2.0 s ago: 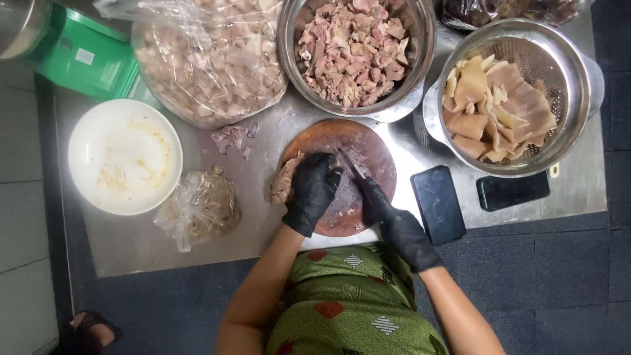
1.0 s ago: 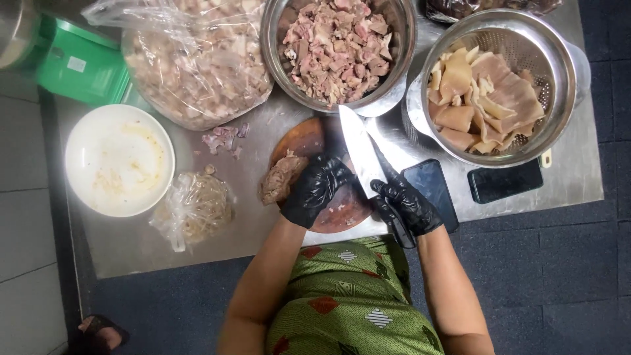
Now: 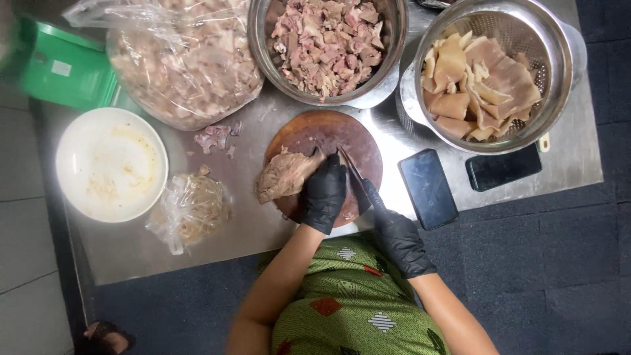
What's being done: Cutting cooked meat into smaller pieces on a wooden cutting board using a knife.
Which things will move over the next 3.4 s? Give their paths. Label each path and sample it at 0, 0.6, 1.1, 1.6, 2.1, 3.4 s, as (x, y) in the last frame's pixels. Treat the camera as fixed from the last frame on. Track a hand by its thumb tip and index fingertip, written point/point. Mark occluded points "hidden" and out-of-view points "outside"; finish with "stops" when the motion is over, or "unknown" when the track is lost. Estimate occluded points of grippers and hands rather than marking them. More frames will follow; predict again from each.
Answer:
black-handled kitchen knife: (363, 183) (342, 151) (357, 177) (335, 152) (356, 176) (359, 157)
left hand: (345, 169)/(337, 156) (346, 165)/(343, 163) (342, 163)/(342, 168) (344, 166)/(341, 166) (341, 163)/(336, 157) (292, 50)/(291, 43)
right hand: (369, 224)/(366, 187) (347, 192)/(346, 157) (369, 221)/(363, 181) (346, 194)/(339, 156) (367, 206)/(361, 179) (364, 181)/(356, 194)

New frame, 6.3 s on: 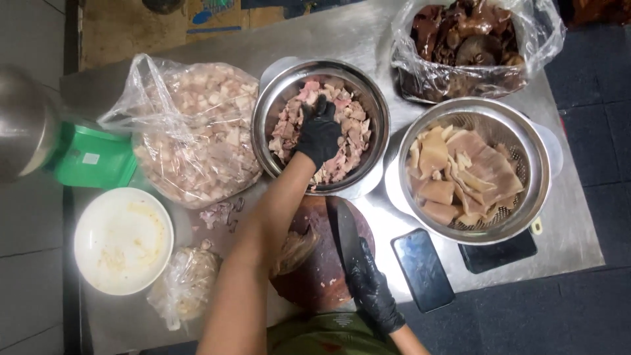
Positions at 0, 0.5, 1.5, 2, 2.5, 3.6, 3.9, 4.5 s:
black-handled kitchen knife: (351, 247) (353, 245) (354, 245) (356, 247) (354, 248) (366, 263) (355, 267) (333, 225)
left hand: (336, 131)/(340, 111) (314, 115)/(308, 87) (309, 134)/(310, 104) (324, 128)/(311, 116) (354, 118)/(347, 96) (336, 242)/(332, 234) (336, 242)/(336, 243) (337, 245)/(338, 245)
right hand: (353, 269)/(366, 239) (354, 268)/(366, 238) (352, 268)/(365, 237) (355, 270)/(367, 240) (354, 270)/(365, 240) (361, 317)/(370, 293) (354, 307)/(357, 299) (341, 270)/(340, 239)

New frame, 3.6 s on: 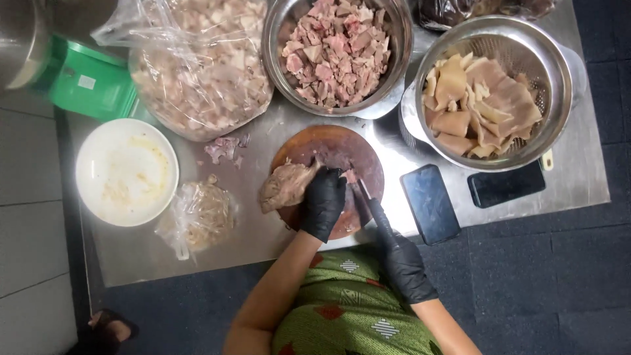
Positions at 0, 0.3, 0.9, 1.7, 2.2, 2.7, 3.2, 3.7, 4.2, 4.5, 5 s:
black-handled kitchen knife: (373, 204) (363, 206) (342, 164) (394, 161) (398, 171) (386, 178) (376, 198) (368, 205) (352, 175) (347, 168) (340, 152)
left hand: (345, 179)/(341, 172) (345, 178)/(346, 179) (346, 184)/(346, 184) (348, 106)/(344, 98) (372, 48)/(367, 50) (356, 167)/(353, 162) (344, 175)/(345, 163) (354, 172)/(350, 176) (355, 174)/(354, 177) (350, 162)/(343, 161) (343, 154)/(341, 164)
right hand: (367, 254)/(376, 233) (362, 242)/(364, 236) (349, 208)/(348, 179) (393, 196)/(397, 171) (397, 202)/(397, 188) (388, 215)/(392, 194) (378, 238)/(375, 216) (371, 248)/(369, 209) (357, 220)/(351, 182) (360, 214)/(353, 175) (345, 189)/(344, 156)

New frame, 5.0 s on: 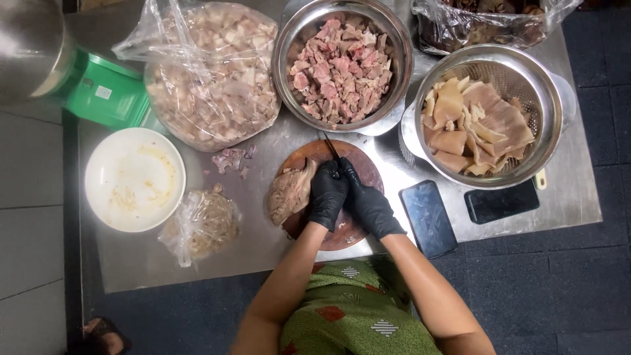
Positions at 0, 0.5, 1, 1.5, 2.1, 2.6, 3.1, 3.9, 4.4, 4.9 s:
black-handled kitchen knife: (340, 163) (384, 189) (360, 190) (353, 185) (355, 202) (383, 188) (351, 192) stops
left hand: (343, 165)/(341, 174) (354, 174)/(346, 160) (327, 100)/(326, 100) (327, 48)/(324, 35) (339, 181)/(337, 173) (360, 185)/(350, 169) (337, 98)/(343, 59) (321, 48)/(327, 26) (331, 69)/(336, 49) (327, 95)/(351, 60)
right hand: (345, 199)/(345, 167) (384, 228)/(381, 219) (363, 220)/(364, 210) (357, 212)/(357, 203) (357, 229)/(360, 209) (375, 219)/(386, 187) (361, 215)/(360, 221) (356, 209)/(368, 184) stops

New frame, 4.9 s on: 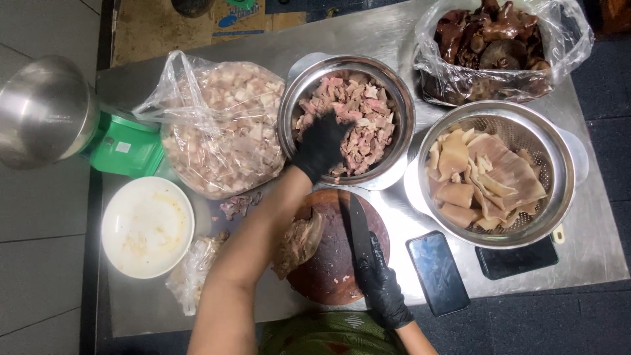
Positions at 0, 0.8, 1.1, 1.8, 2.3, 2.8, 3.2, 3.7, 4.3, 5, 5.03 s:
steel bowl of chopped meat: (347, 120) (347, 120) (347, 120) (347, 120) (347, 120) (353, 139) stops
left hand: (334, 145)/(357, 113) (348, 137)/(360, 138) (362, 142)/(356, 143) (332, 104)/(331, 80) (359, 149)/(367, 115) (355, 155)/(369, 146) (364, 153)/(367, 146) (344, 144)/(356, 129) (343, 145)/(358, 138) (332, 156)/(339, 146) (335, 163)/(342, 151)
right hand: (362, 265)/(374, 236) (362, 265)/(373, 237) (362, 265)/(374, 236) (361, 267)/(374, 235) (361, 265)/(373, 236) (363, 267)/(376, 239) (361, 267)/(374, 244) (363, 263)/(377, 240) (367, 259)/(383, 234) (373, 258)/(392, 231) (374, 257)/(393, 231)

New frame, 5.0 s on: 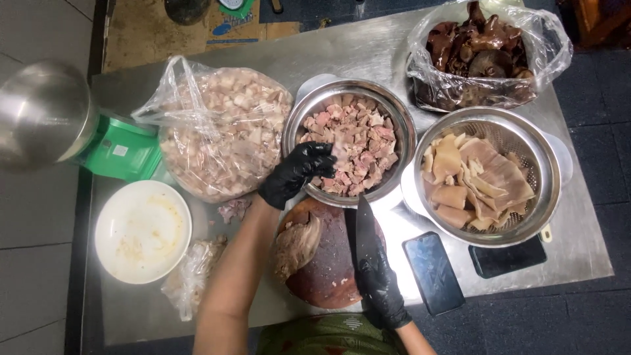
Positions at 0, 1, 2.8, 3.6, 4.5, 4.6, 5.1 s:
black-handled kitchen knife: (367, 244) (355, 268) (334, 247) (334, 238) stops
left hand: (335, 162)/(341, 151) (337, 242)/(336, 239) (317, 171)/(322, 151) (346, 138)/(340, 132) (360, 108)/(350, 96) (360, 94)/(356, 91) (364, 152)/(364, 152)
right hand: (371, 256)/(389, 230) (368, 300)/(366, 315) (346, 267)/(338, 260) (343, 266)/(339, 247) (344, 265)/(346, 239) (344, 266)/(347, 242) (342, 264)/(343, 238)

